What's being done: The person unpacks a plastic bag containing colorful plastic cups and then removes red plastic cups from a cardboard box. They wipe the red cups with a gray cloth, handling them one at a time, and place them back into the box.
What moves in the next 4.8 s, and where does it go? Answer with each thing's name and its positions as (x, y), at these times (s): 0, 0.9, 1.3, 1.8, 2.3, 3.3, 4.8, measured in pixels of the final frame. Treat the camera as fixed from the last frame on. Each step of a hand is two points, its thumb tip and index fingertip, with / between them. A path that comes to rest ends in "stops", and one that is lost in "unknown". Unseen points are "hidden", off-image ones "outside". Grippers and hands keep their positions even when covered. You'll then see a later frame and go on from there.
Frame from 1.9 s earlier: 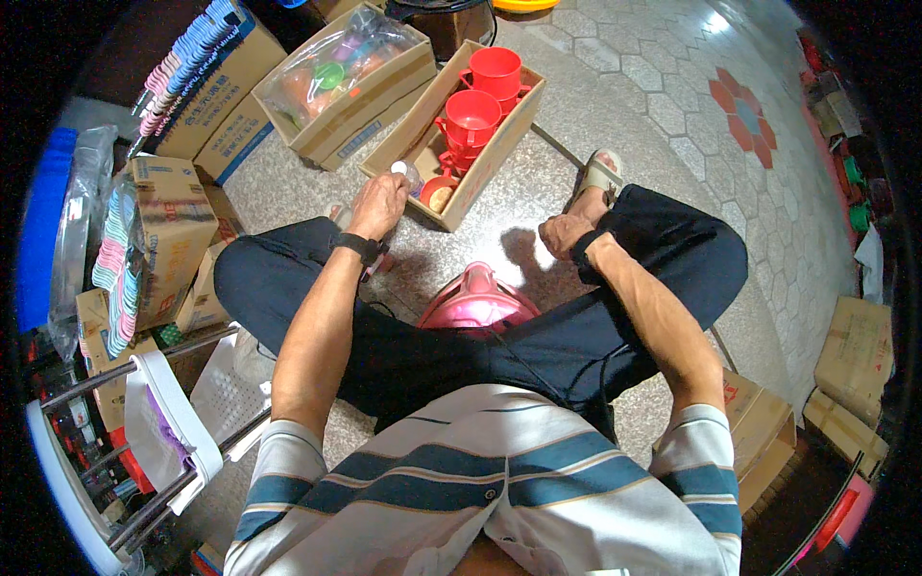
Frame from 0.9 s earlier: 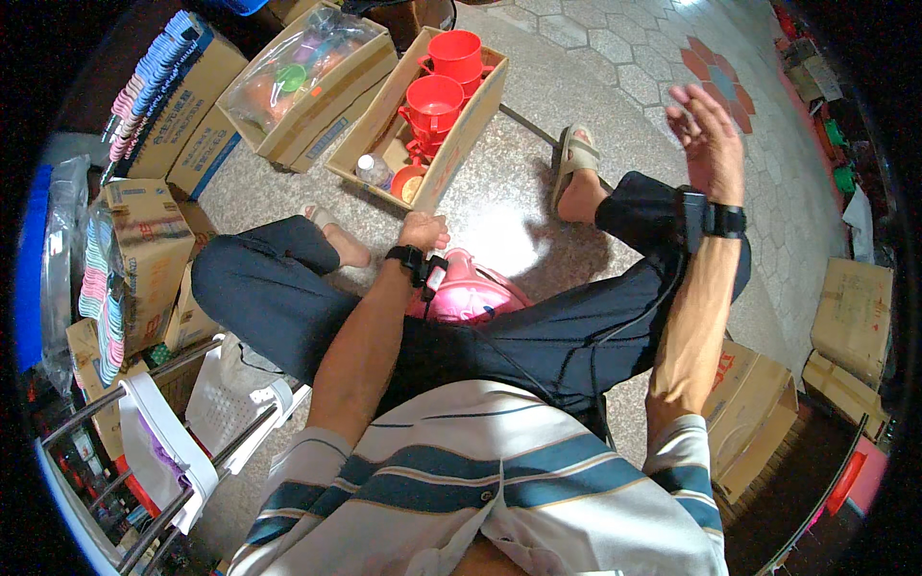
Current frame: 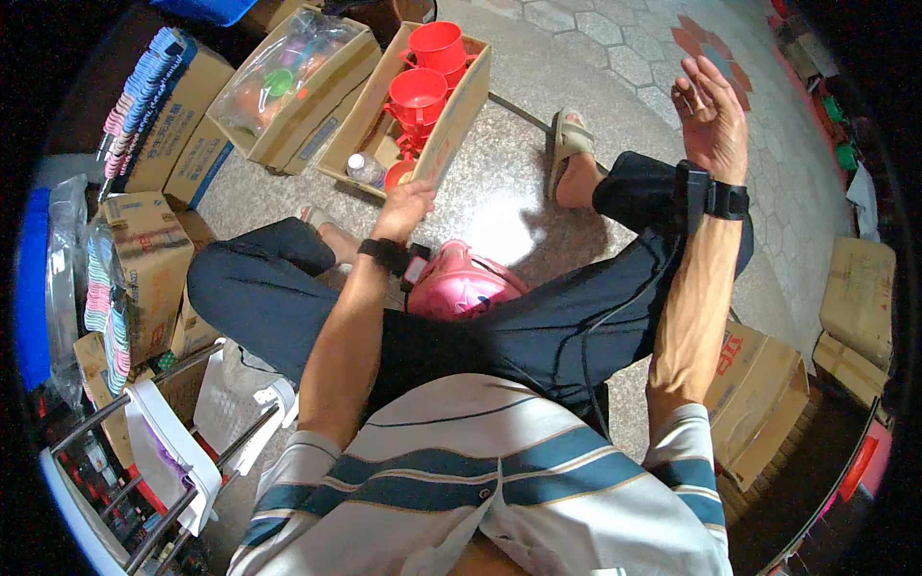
left hand: (432, 190)/(436, 189) (376, 160)/(379, 182) (391, 156)/(394, 168) (382, 160)/(388, 171) (385, 166)/(387, 182) (383, 174)/(383, 185) (347, 176)/(355, 183)
right hand: (708, 77)/(698, 63) (733, 87)/(722, 72) (741, 99)/(731, 81) (724, 112)/(713, 96) (738, 126)/(724, 108) (750, 128)/(732, 103) (734, 112)/(715, 90)

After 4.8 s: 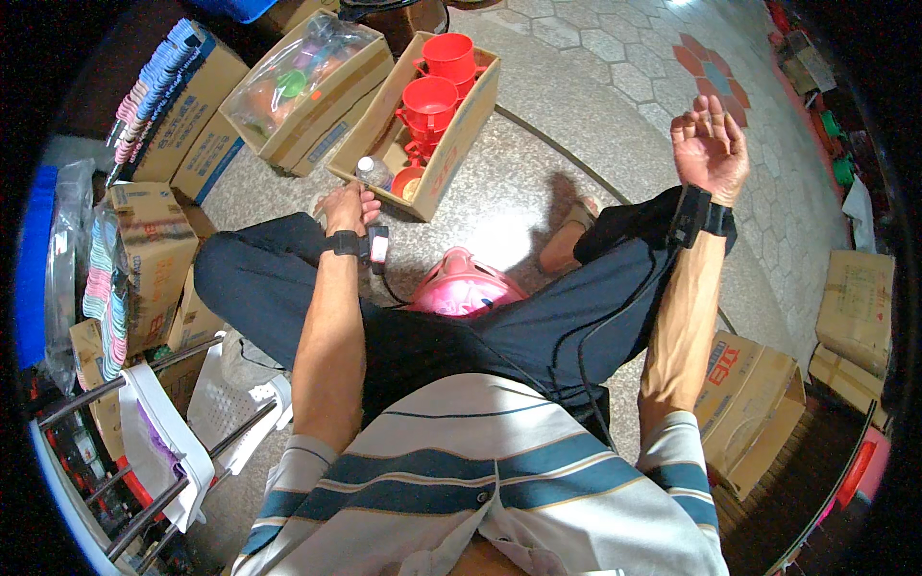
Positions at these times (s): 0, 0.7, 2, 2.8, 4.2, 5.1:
long open cardboard box: (418, 127) (418, 127) (418, 124) (430, 133) (441, 125) (442, 122)
left hand: (355, 179)/(363, 186) (360, 187)/(369, 195) (392, 187)/(398, 202) (420, 205)/(425, 220) (445, 196)/(442, 207) (443, 172)/(445, 184)
right hand: (729, 123)/(712, 102) (730, 113)/(709, 87) (661, 93)/(642, 81) (489, 152)/(484, 156) (512, 131)/(504, 110) (552, 103)/(547, 100)

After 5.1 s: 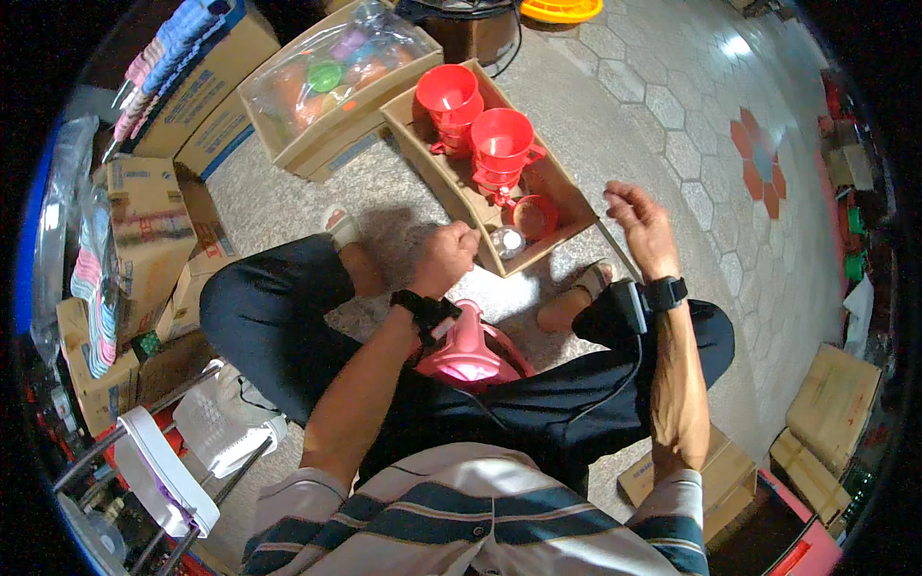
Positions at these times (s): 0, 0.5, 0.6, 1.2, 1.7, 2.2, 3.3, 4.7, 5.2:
red plastic cup with grain: (532, 217) (532, 217) (532, 217) (525, 223) (527, 223) (528, 221) (522, 226) (533, 208) (570, 164)
left hand: (476, 236)/(473, 247) (501, 206)/(492, 208) (496, 211)/(492, 211) (503, 225)/(504, 220) (509, 230)/(497, 227) (503, 246)/(497, 240) (500, 230)/(492, 220) (510, 194)/(490, 198) (551, 175)/(516, 197)
right hand: (613, 201)/(607, 191) (500, 342)/(490, 332) (503, 334)/(493, 321) (505, 333)/(499, 317) (506, 331)/(498, 314) (504, 324)/(498, 312) (498, 328)/(496, 314) (521, 290)/(518, 278) (607, 195)/(597, 160)

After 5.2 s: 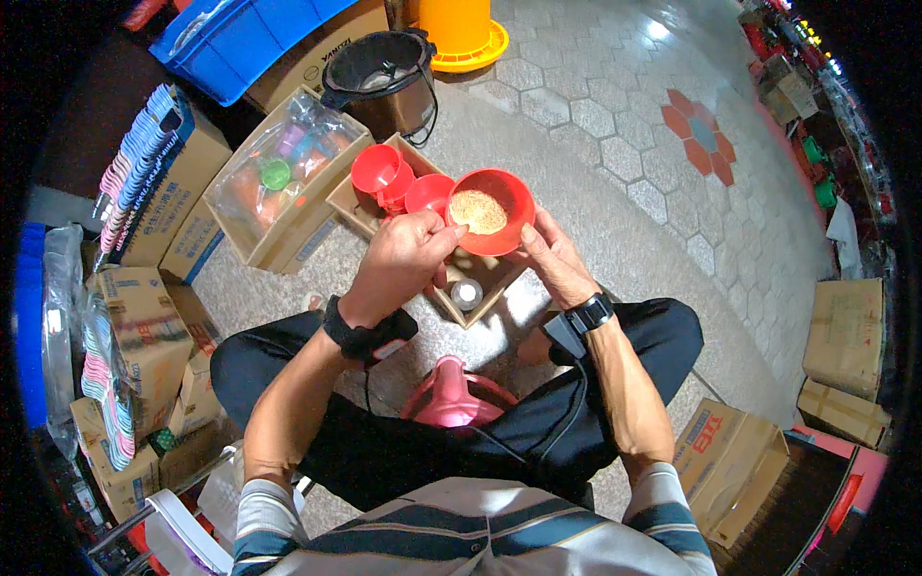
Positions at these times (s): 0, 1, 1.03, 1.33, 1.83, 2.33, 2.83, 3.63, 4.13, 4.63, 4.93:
left hand: (465, 229)/(442, 257) (446, 252)/(442, 260) (447, 252)/(441, 260) (448, 257)/(442, 263) (464, 267)/(458, 266) (480, 272)/(481, 264) (486, 284)/(481, 280) (487, 289)/(480, 287) (479, 286)/(472, 289) (466, 284)/(460, 285) (450, 267)/(441, 265)
right hand: (524, 230)/(517, 198) (522, 210)/(493, 206) (522, 210)/(493, 207) (522, 211)/(493, 207) (527, 209)/(509, 194) (547, 202)/(531, 187) (532, 209)/(514, 196) (518, 218)/(504, 204) (512, 218)/(493, 215) (508, 221)/(491, 213) (498, 230)/(480, 225)

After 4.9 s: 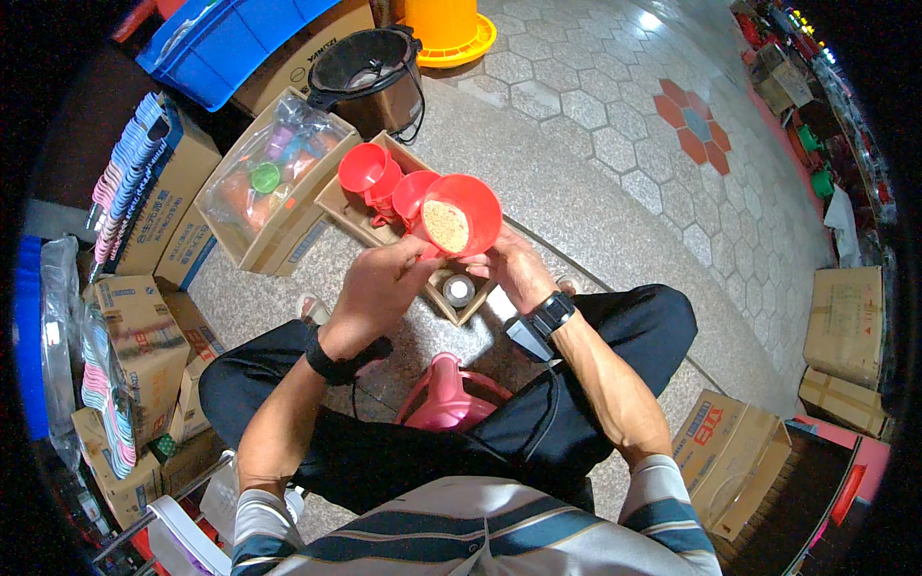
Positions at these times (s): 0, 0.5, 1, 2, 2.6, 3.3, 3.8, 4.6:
red plastic cup with grain: (461, 216) (461, 222) (459, 219) (452, 215) (446, 209) (439, 207) (446, 211) (475, 219)
left hand: (436, 265)/(428, 264) (440, 277)/(431, 274) (436, 273)/(425, 270) (408, 245)/(409, 240) (401, 240)/(404, 242) (401, 237)/(405, 238) (409, 242)/(410, 246) (443, 245)/(442, 257)
right hand: (486, 225)/(468, 220) (492, 221)/(476, 207) (491, 225)/(476, 208) (484, 233)/(473, 223) (488, 229)/(478, 216) (486, 233)/(476, 221) (485, 232)/(473, 222) (571, 194)/(553, 188)

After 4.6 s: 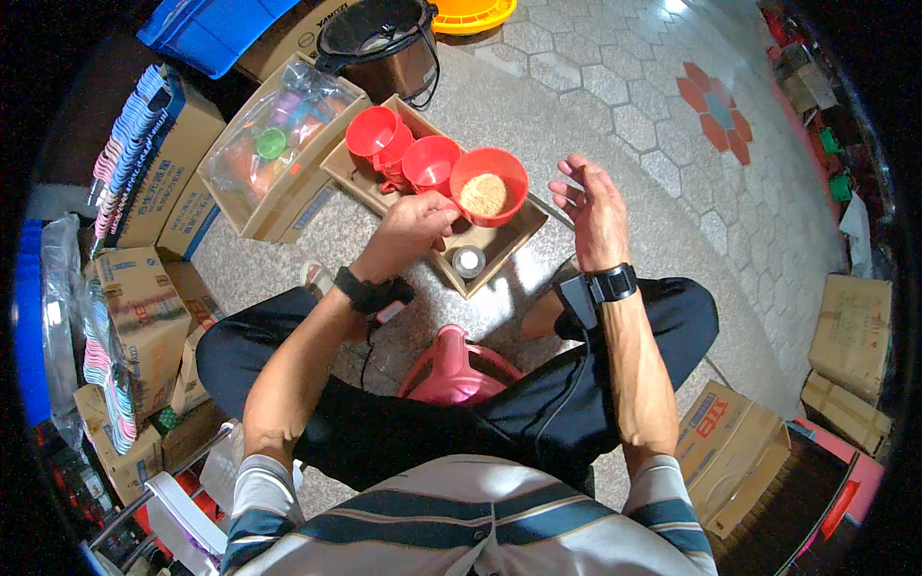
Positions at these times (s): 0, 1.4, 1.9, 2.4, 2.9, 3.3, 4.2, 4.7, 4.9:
red plastic cup with grain: (488, 187) (481, 226) (473, 235) (487, 238) (488, 230) stops
left hand: (453, 213)/(451, 226) (465, 246)/(454, 240) (469, 236)/(456, 238) (473, 238)/(466, 241) (470, 190)/(472, 204) (394, 207)/(401, 213) (371, 235)/(369, 221) (373, 232)/(370, 222) (375, 217)/(369, 221)
right hand: (592, 167)/(572, 160) (592, 181)/(574, 176) (594, 178)/(576, 172) (589, 177)/(567, 172) (439, 253)/(412, 265) (352, 341)/(330, 327) (510, 232)/(501, 229) (514, 170)/(503, 170) (505, 177)/(494, 180)

